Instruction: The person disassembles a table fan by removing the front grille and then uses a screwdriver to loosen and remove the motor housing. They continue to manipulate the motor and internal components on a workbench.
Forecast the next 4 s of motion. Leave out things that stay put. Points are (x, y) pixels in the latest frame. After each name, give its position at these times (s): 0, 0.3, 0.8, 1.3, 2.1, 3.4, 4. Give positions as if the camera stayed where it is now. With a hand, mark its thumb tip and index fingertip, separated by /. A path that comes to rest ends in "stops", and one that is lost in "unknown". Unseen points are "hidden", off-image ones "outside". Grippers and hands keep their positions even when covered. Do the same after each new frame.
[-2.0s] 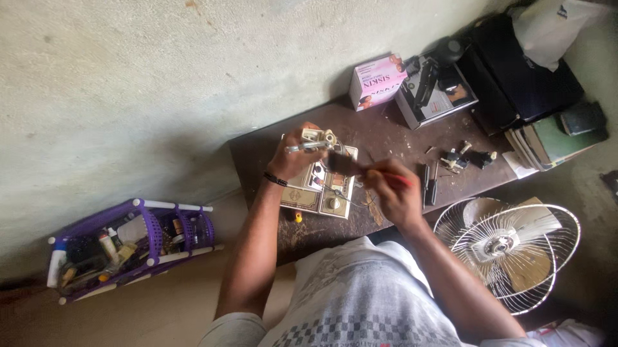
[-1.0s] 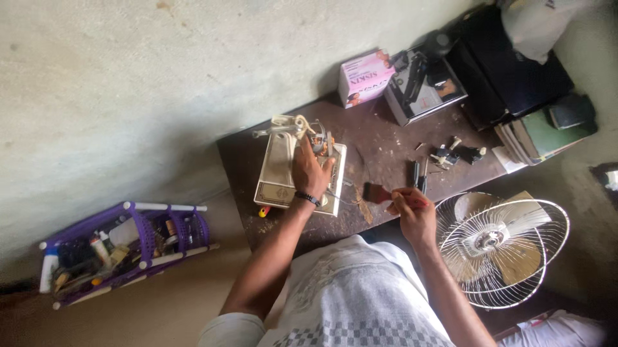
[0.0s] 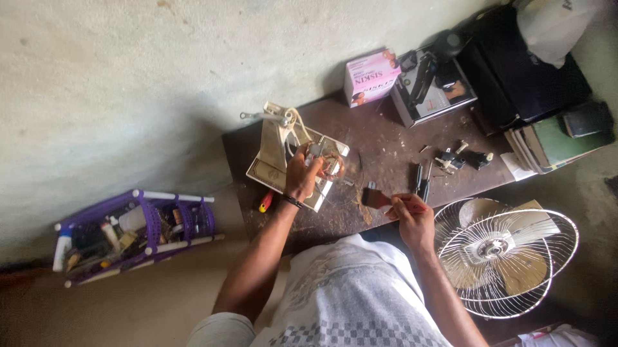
red-handled paintbrush: (390, 201) (412, 194) (379, 174) (380, 160) (372, 171) (333, 179) (336, 179)
silver metal motor housing: (315, 155) (317, 171) (320, 180) (315, 179) (315, 174) (314, 166) (315, 168)
copper-wound motor stator: (331, 166) (348, 180) (352, 176) (350, 172) (346, 174) (344, 164) (345, 164)
left hand: (319, 158)/(316, 148) (300, 164)/(320, 161) (306, 174)/(321, 166) (297, 166)/(323, 168) (324, 176)/(316, 169) (299, 147)/(320, 164) (303, 149)/(325, 161)
right hand: (396, 199)/(392, 198) (419, 195)/(413, 192) (352, 196)/(372, 169) (367, 176)/(375, 159) (361, 172)/(357, 162) (336, 194)/(330, 177) (337, 191)/(327, 177)

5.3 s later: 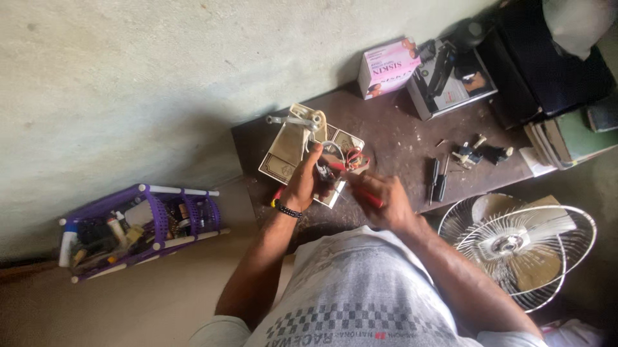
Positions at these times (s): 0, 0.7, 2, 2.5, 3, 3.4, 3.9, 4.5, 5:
red-handled paintbrush: (350, 177) (387, 175) (370, 157) (383, 157) (368, 163) (362, 170) (372, 166) (365, 170) (360, 176)
silver metal motor housing: (329, 162) (333, 155) (331, 166) (335, 166) (332, 175) (330, 169) (336, 175) (334, 165) (337, 166)
copper-wound motor stator: (357, 162) (358, 161) (355, 168) (358, 169) (358, 180) (356, 170) (360, 180) (359, 170) (357, 172)
left hand: (315, 146)/(336, 168) (315, 138)/(339, 164) (315, 152)/(334, 169) (321, 153)/(338, 171) (324, 159)/(340, 175) (321, 153)/(342, 168) (328, 159)/(345, 173) (324, 154)/(341, 167) (329, 159)/(341, 174)
right hand: (353, 189)/(347, 172) (381, 185)/(377, 168) (378, 158)/(372, 154) (388, 155)/(382, 150) (369, 153)/(363, 157) (367, 167)/(359, 166) (374, 164)/(367, 164) (374, 162)/(367, 166) (358, 175)/(352, 174)

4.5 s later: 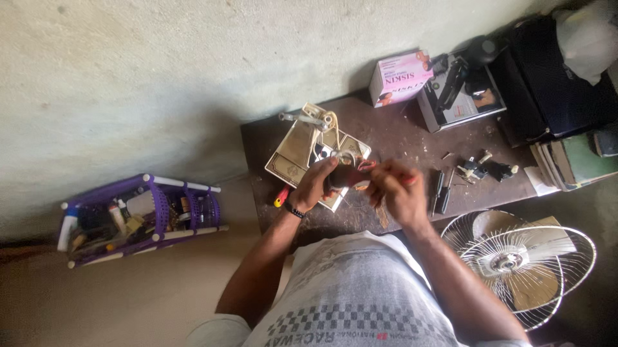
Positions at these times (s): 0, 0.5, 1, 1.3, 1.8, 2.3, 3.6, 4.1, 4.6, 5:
red-handled paintbrush: (372, 176) (366, 181) (382, 173) (374, 179) (372, 180) (366, 179) (371, 173) (363, 185) (360, 191) (372, 182)
right hand: (381, 169)/(374, 172) (364, 180)/(358, 179) (389, 170)/(382, 169) (379, 182)/(373, 178) (372, 187)/(367, 178) (374, 190)/(362, 179) (371, 173)/(363, 168) (368, 196)/(359, 189) (361, 202)/(352, 187) (377, 190)/(370, 181)

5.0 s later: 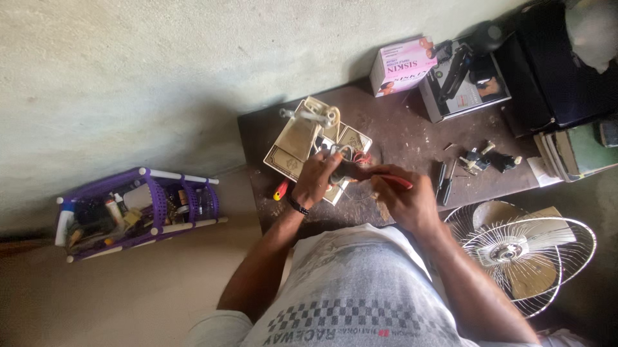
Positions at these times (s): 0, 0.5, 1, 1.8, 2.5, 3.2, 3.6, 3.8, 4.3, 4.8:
red-handled paintbrush: (374, 175) (374, 175) (377, 179) (353, 189) (378, 182) (372, 166) (377, 175) (378, 178) (393, 183) (385, 181)
copper-wound motor stator: (362, 162) (362, 161) (361, 165) (358, 165) (358, 165) (354, 174) (356, 170) (351, 167) (359, 170) (369, 166)
left hand: (335, 155)/(340, 164) (338, 154)/(342, 147) (340, 155)/(333, 141) (335, 154)/(341, 148) (340, 155)/(338, 149) (348, 169)/(350, 158) (344, 162)/(347, 152) (344, 157)/(333, 145) (317, 153)/(332, 152) (317, 147)/(341, 152)
right hand: (378, 184)/(371, 174) (372, 180)/(369, 172) (376, 180)/(371, 176) (356, 194)/(351, 186) (382, 194)/(376, 180) (364, 161)/(359, 164) (371, 173)/(368, 166) (373, 175)/(373, 168) (388, 170)/(383, 164) (383, 170)/(368, 154)

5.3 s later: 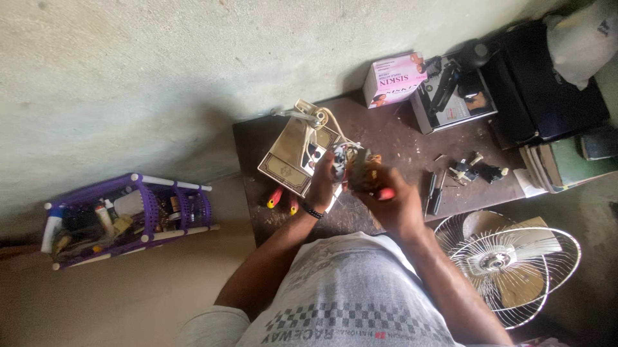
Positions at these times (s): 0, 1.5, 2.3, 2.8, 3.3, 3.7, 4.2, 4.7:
red-handled paintbrush: (380, 195) (396, 173) (450, 188) (411, 203) (378, 200) (381, 197) (377, 200) (430, 184)
silver metal motor housing: (341, 162) (351, 165) (345, 165) (343, 160) (347, 157) (350, 151) (345, 149) (343, 154)
copper-wound motor stator: (362, 171) (351, 195) (344, 199) (349, 193) (361, 188) (362, 179) (352, 182) (352, 181)
left hand: (327, 152)/(348, 153) (331, 162)/(366, 163) (331, 185)/(357, 153) (334, 177)/(342, 143) (348, 174)/(338, 137) (332, 159)/(355, 154) (328, 155)/(351, 156) (345, 162)/(342, 152)
right hand: (357, 193)/(372, 161) (393, 166)/(387, 162) (460, 164)/(453, 163) (397, 191)/(387, 187) (353, 207)/(361, 180) (353, 203)/(375, 172) (361, 215)/(373, 172) (474, 176)/(443, 177)

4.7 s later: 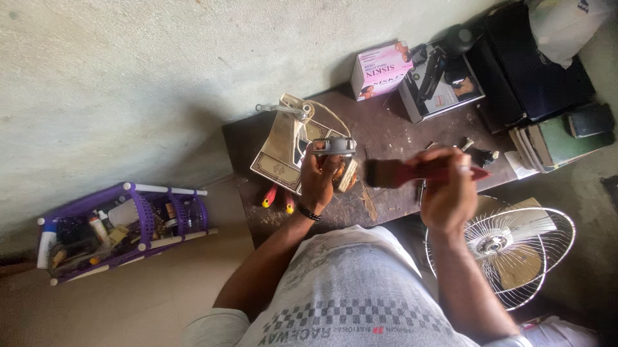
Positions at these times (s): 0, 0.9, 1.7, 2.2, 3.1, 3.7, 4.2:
red-handled paintbrush: (421, 172) (382, 174) (372, 183) (384, 155) (378, 170) (368, 186) (424, 161)
left hand: (336, 155)/(333, 146) (337, 153)/(330, 144) (335, 153)/(329, 146) (329, 150)/(330, 147) (313, 146)/(330, 152) (309, 142)/(330, 146) (304, 145)/(339, 159)
right hand: (464, 161)/(434, 163) (394, 163)/(393, 169) (365, 162)/(376, 175) (380, 149)/(385, 160) (382, 160)/(386, 169) (363, 174)/(373, 186) (421, 162)/(420, 157)

